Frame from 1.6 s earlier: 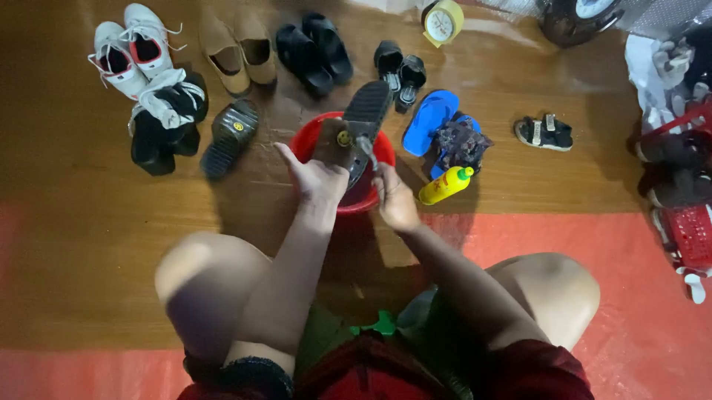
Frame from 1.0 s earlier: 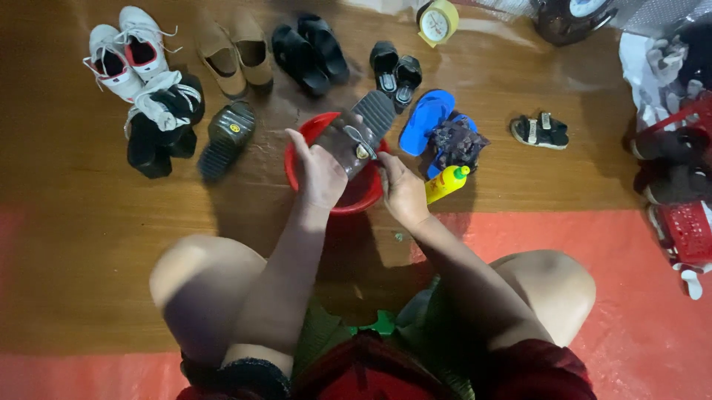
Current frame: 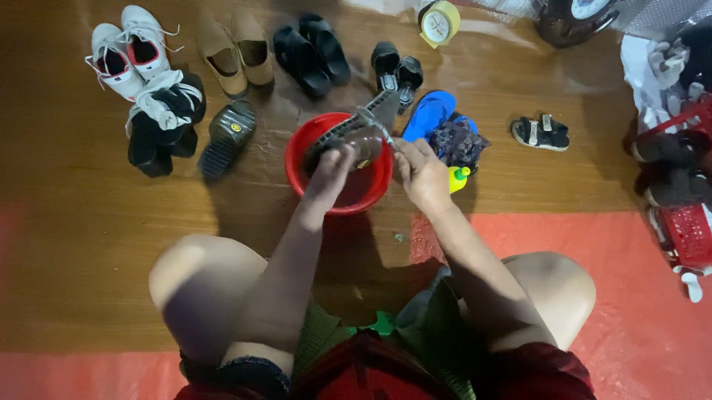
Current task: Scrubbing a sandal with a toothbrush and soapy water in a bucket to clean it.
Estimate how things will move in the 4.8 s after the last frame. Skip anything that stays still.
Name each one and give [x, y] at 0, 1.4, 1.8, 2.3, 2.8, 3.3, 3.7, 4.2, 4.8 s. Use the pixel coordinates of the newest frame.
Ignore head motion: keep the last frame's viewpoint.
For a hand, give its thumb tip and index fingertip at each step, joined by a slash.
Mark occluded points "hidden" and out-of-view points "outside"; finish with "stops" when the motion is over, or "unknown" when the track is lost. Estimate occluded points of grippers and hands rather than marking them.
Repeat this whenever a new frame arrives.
dark slide sandal with smiley badge: [350, 133] [326, 134] [326, 144] [310, 135] [328, 133] [332, 139] [358, 144] [344, 139] [336, 138]
toothbrush: [384, 132] [376, 149] [376, 144] [376, 137] [349, 151] [344, 160] [370, 151] [349, 160] [361, 159]
left hand: [350, 148]/[356, 146] [356, 145]/[346, 152] [271, 132]/[320, 123] [343, 146]/[330, 152] [354, 170]/[348, 156] [337, 139]/[349, 149] [304, 127]/[364, 122] [286, 124]/[333, 118] [279, 123]/[327, 118]
right hand: [398, 156]/[392, 147] [384, 163]/[387, 162] [353, 190]/[351, 184] [391, 160]/[385, 150] [382, 176]/[365, 162] [370, 187]/[357, 167] [386, 178]/[374, 159] [377, 187]/[363, 170] [380, 187]/[367, 169]

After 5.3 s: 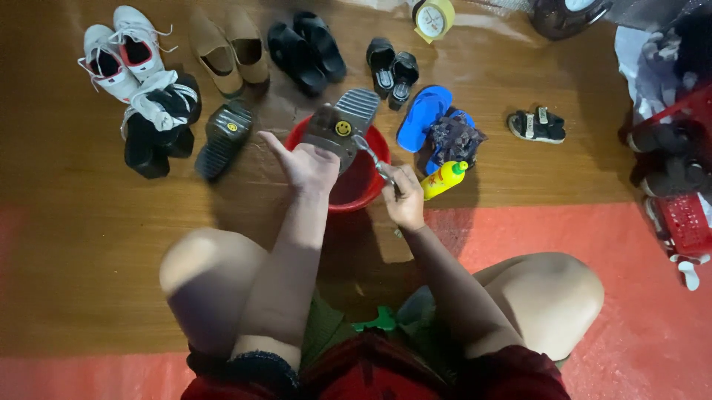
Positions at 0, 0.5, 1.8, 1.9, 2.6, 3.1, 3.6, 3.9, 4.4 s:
dark slide sandal with smiley badge: [337, 131] [353, 137] [358, 120] [354, 120] [347, 113] [352, 112] [336, 112] [345, 117] [351, 121]
toothbrush: [376, 161] [376, 148] [381, 145] [372, 158] [369, 149] [381, 142] [382, 134] [392, 134] [393, 135]
left hand: [260, 122]/[305, 123] [283, 107]/[327, 127] [275, 137]/[314, 131] [275, 137]/[309, 133] [267, 137]/[304, 123] [268, 121]/[307, 119] [280, 106]/[318, 104] [289, 89]/[304, 101] [288, 98]/[305, 106]
right hand: [390, 183]/[378, 167] [392, 171]/[381, 153] [383, 179]/[378, 162] [372, 190]/[367, 175] [367, 171]/[365, 164] [379, 167]/[377, 155] [391, 161]/[387, 144] [397, 156]/[393, 140] [400, 154]/[394, 145]

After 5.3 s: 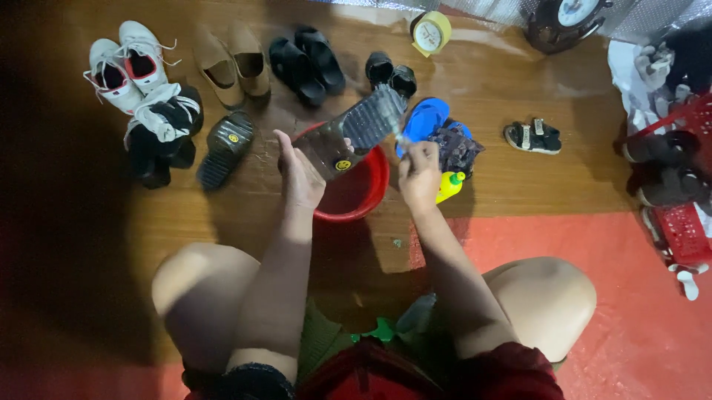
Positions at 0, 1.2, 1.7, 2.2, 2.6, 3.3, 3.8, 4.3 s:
dark slide sandal with smiley badge: [347, 133] [350, 155] [354, 155] [361, 147] [360, 145] [350, 131] [351, 133] [357, 142]
toothbrush: [399, 137] [383, 130] [404, 131] [415, 144] [426, 132] [395, 153] [407, 139] [416, 138]
left hand: [275, 131]/[325, 128] [333, 119]/[336, 136] [331, 128]/[331, 143] [312, 126]/[322, 128] [313, 129]/[328, 130] [296, 128]/[319, 129] [294, 130]/[316, 132] [311, 133]/[326, 131]
right hand: [406, 158]/[401, 154] [386, 142]/[377, 140] [410, 135]/[407, 138] [442, 156]/[437, 159] [438, 150]/[438, 148] [414, 162]/[409, 161] [423, 153]/[421, 153] [424, 155]/[421, 148]

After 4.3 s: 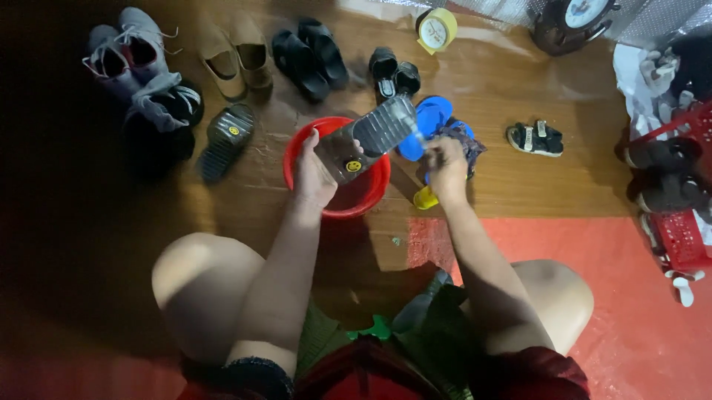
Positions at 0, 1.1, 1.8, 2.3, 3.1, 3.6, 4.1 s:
dark slide sandal with smiley badge: [362, 139] [361, 140] [356, 129] [349, 135] [350, 128] [357, 131] [340, 132]
toothbrush: [421, 138] [420, 139] [398, 152] [382, 151] [400, 141] [405, 140] [372, 157]
left hand: [316, 128]/[331, 127] [315, 126]/[327, 126] [306, 121]/[321, 121] [306, 136]/[329, 138] [396, 181]/[369, 152] [395, 193]/[375, 149] [380, 175]/[359, 152]
right hand: [427, 155]/[425, 147] [431, 154]/[433, 153] [413, 160]/[412, 158] [399, 163]/[392, 162] [415, 165]/[408, 160] [420, 161]/[416, 161] [396, 176]/[391, 177]

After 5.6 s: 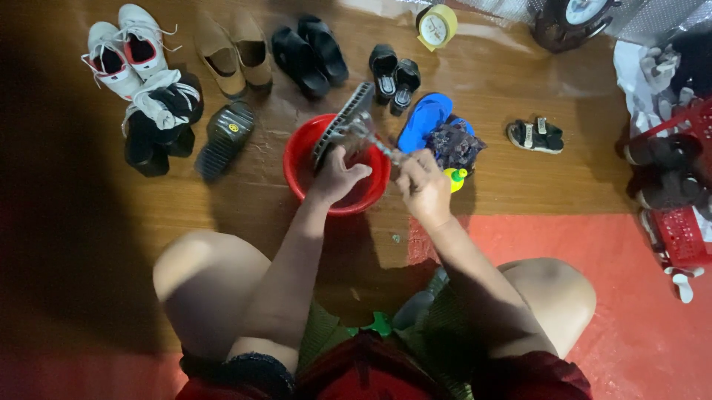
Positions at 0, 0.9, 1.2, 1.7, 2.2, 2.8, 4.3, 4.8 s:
toothbrush: [383, 148] [386, 142] [363, 156] [363, 152] [354, 163] [357, 158] [385, 156] [362, 173]
left hand: [370, 171]/[365, 162] [306, 133]/[333, 128] [298, 119]/[338, 115] [320, 137]/[341, 143] [290, 124]/[342, 126] [281, 102]/[330, 127] [268, 102]/[313, 137] [250, 120]/[302, 137]
right hand: [400, 167]/[397, 168] [397, 165]/[396, 164] [382, 173]/[378, 169] [385, 171]/[378, 161] [378, 180]/[370, 171] [379, 177]/[371, 164] [399, 173]/[390, 165] [377, 190]/[369, 181]

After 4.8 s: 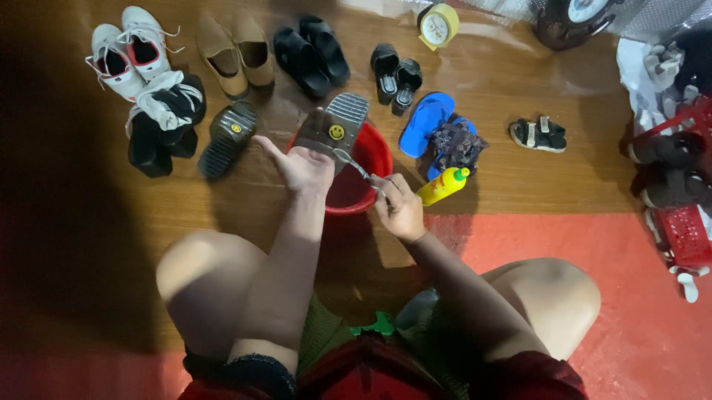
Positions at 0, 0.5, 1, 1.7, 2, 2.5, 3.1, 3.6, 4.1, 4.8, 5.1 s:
dark slide sandal with smiley badge: [332, 132] [348, 136] [337, 130] [352, 133] [350, 129] [358, 125] [346, 119] [368, 126] [357, 125] [355, 132] [334, 134]
toothbrush: [363, 172] [363, 159] [361, 167] [386, 151] [378, 161] [387, 158] [357, 191] [416, 123] [377, 168] [399, 139] [392, 134]
left hand: [250, 120]/[302, 137] [283, 111]/[333, 121] [263, 123]/[317, 114] [270, 126]/[309, 137] [267, 135]/[304, 137] [276, 138]/[312, 136] [271, 142]/[305, 129] [280, 141]/[320, 132] [277, 143]/[314, 133] [281, 132]/[317, 133] [269, 119]/[308, 123]
right hand: [378, 190]/[369, 180] [380, 180]/[373, 167] [378, 186]/[369, 175] [399, 174]/[391, 165] [386, 182]/[381, 181] [388, 172]/[386, 168] [358, 204]/[360, 194] [405, 154]/[408, 146] [371, 190]/[372, 178] [399, 170]/[400, 154] [398, 163]/[396, 152]

